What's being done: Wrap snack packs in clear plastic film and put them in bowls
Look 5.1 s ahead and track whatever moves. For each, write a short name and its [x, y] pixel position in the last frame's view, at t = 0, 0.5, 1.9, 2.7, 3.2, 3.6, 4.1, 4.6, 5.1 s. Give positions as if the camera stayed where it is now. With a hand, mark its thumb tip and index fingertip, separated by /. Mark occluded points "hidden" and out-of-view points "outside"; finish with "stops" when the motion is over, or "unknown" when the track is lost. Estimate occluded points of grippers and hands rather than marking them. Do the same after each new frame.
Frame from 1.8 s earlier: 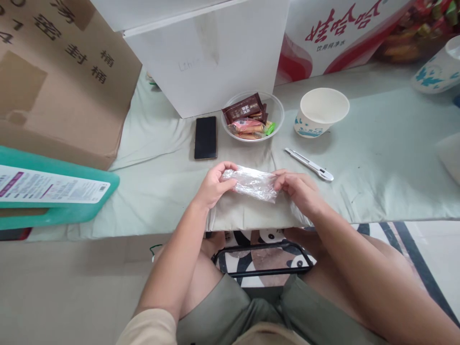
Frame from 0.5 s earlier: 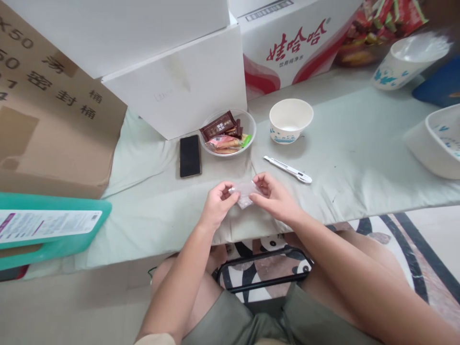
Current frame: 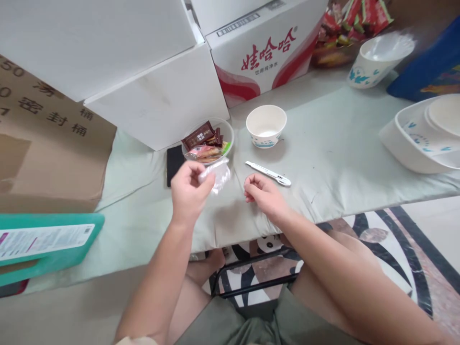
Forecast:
small folded clear plastic film: [218, 174] hidden hidden hidden hidden hidden [262, 136] stops
clear plastic film sheet: hidden hidden [106, 131] [96, 186] [193, 198] [195, 183] [204, 185] [210, 194] [203, 192]
bunch of biscuit snack packs: hidden hidden [106, 131] [96, 186] [193, 198] [195, 183] [204, 185] [209, 194] [202, 192]
white utility knife: [270, 173] [270, 173] [270, 173] [270, 173] [270, 173] [263, 170] [247, 182] [239, 188] [243, 188]
left hand: [217, 173]/[205, 176] [262, 139]/[271, 135] [128, 200]/[136, 212] [104, 207]/[125, 215] [189, 202]/[198, 183] [194, 190]/[199, 182] [210, 189]/[208, 174] [220, 201]/[218, 185] [210, 194]/[206, 185]
right hand: [243, 188]/[246, 189] [237, 187]/[239, 186] [119, 160]/[112, 153] [129, 190]/[120, 187] [212, 188]/[213, 182] [262, 173]/[263, 164] [245, 188]/[245, 183] [238, 192]/[232, 188] [245, 190]/[239, 188]

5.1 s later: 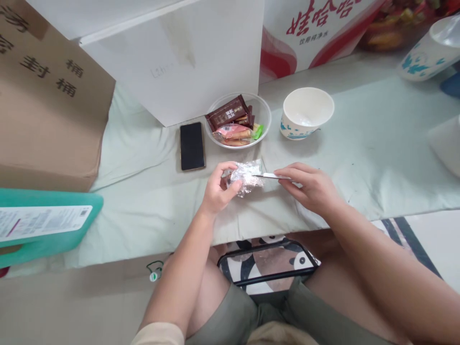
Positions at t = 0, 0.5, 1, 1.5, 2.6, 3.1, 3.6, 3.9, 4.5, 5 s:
clear plastic film sheet: [246, 177] [244, 179] [253, 181] [262, 174] [245, 177] [252, 178] [237, 187] [239, 185] [238, 184] [255, 186]
bunch of biscuit snack packs: [245, 177] [243, 179] [251, 182] [251, 172] [253, 176] [253, 181] [248, 183] [247, 185] [251, 183] [263, 175]
white utility knife: [277, 177] [297, 161] [304, 166] stops
left hand: [243, 181]/[236, 170] [243, 188]/[230, 166] [255, 198]/[246, 171] [243, 187]/[239, 172] [214, 168]/[214, 177] [210, 171]/[210, 175] [217, 188]/[212, 170] [226, 189]/[226, 187] [231, 177]/[235, 172] [237, 194]/[237, 166]
right hand: [282, 180]/[272, 177] [302, 165]/[296, 158] [261, 187]/[257, 186] [294, 171]/[283, 166] [281, 172]/[278, 175] [302, 159]/[293, 156] [268, 189]/[260, 184] [262, 192]/[251, 176] [253, 192]/[244, 171] [261, 178]/[254, 160]

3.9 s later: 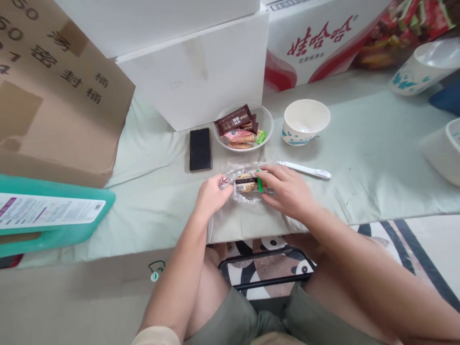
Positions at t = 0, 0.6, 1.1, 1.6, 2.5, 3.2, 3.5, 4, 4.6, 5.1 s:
clear plastic film sheet: [242, 183] [243, 182] [250, 183] [253, 181] [251, 184] [253, 185] [248, 189] [252, 194] [253, 194] [241, 208]
bunch of biscuit snack packs: [249, 184] [254, 183] [263, 175] [262, 178] [265, 172] [286, 170] [314, 141] [252, 118] stops
left hand: [230, 188]/[230, 187] [235, 176]/[239, 172] [241, 191]/[241, 167] [247, 187]/[251, 163] [262, 179]/[249, 180] [238, 168]/[237, 176] [232, 173]/[233, 182] [234, 174]/[236, 185] [234, 172]/[237, 182] [227, 196]/[239, 188]
right hand: [264, 192]/[253, 176] [255, 192]/[248, 172] [263, 178]/[257, 162] [262, 188]/[257, 161] [261, 179]/[261, 157] [284, 169]/[281, 152] [310, 135]/[300, 125] [252, 115]/[251, 91] [242, 119]/[237, 105] [258, 196]/[256, 184]

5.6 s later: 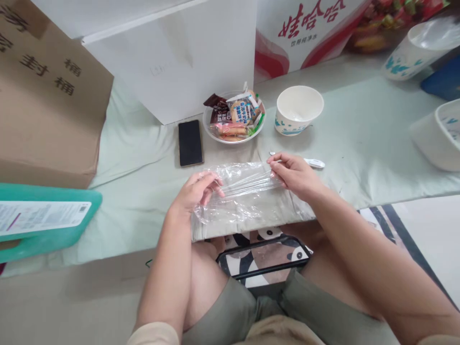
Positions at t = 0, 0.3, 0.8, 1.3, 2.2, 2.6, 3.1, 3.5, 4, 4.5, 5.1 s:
clear plastic film sheet: [237, 190] [243, 189] [248, 187] [243, 184] [242, 190] [239, 190] [231, 193] [234, 193] [239, 193] [228, 190] [228, 189]
left hand: [221, 176]/[220, 187] [211, 174]/[209, 183] [210, 190]/[210, 171] [196, 186]/[205, 179] [240, 180]/[240, 164] [223, 193]/[224, 187] [230, 199]/[236, 185] [230, 198]/[235, 183] [228, 198]/[235, 182] [235, 237]/[245, 222] [201, 223]/[196, 197]
right hand: [266, 163]/[267, 165] [274, 159]/[272, 162] [280, 166]/[276, 159] [251, 205]/[247, 206] [265, 223]/[258, 227] [277, 211]/[267, 203] [292, 187]/[280, 186] [270, 196]/[262, 192] [297, 209]/[276, 204] [272, 210]/[269, 213] [272, 195]/[274, 196]

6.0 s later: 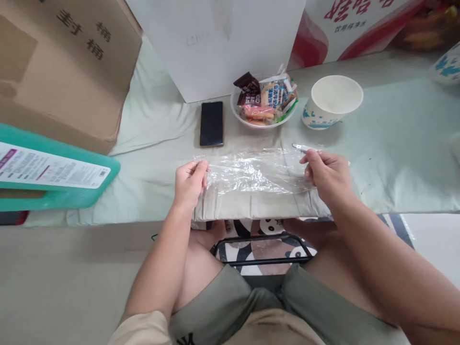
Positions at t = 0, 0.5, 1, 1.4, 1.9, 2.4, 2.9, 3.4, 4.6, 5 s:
clear plastic film sheet: [254, 172] [253, 168] [249, 166] [255, 167] [247, 211] [275, 194] [272, 191] [277, 193] [265, 175] [278, 167]
left hand: [207, 161]/[207, 172] [206, 159]/[201, 174] [221, 169]/[219, 161] [241, 191]/[246, 169] [244, 169]/[250, 167] [261, 171]/[261, 164] [256, 172]/[253, 174] [255, 167]/[254, 166] [255, 168]/[241, 140] [253, 160]/[247, 148]
right hand: [303, 148]/[301, 165] [301, 144]/[299, 149] [279, 170]/[274, 153] [276, 177]/[269, 177] [307, 166]/[305, 144] [283, 160]/[284, 165] [287, 169]/[296, 171] [282, 163]/[281, 165] [292, 160]/[291, 143] [292, 157]/[301, 138]

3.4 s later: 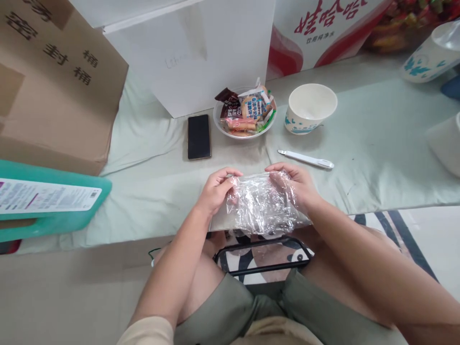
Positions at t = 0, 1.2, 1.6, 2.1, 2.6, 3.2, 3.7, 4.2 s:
clear plastic film sheet: [263, 203] [252, 185] [263, 176] [258, 183] [257, 171] [266, 184] [266, 169] [307, 111]
left hand: [241, 179]/[241, 177] [240, 180]/[227, 152] [238, 172]/[234, 159] [251, 177]/[246, 170] [249, 173]/[245, 161] [269, 185]/[269, 168] [267, 171]/[264, 168] [297, 110]/[307, 111]
right hand: [265, 174]/[266, 174] [275, 169]/[275, 151] [275, 166]/[283, 147] [270, 176]/[269, 173] [280, 168]/[280, 175] [273, 183]/[273, 183] [278, 164]/[276, 163] [335, 124]/[331, 125]

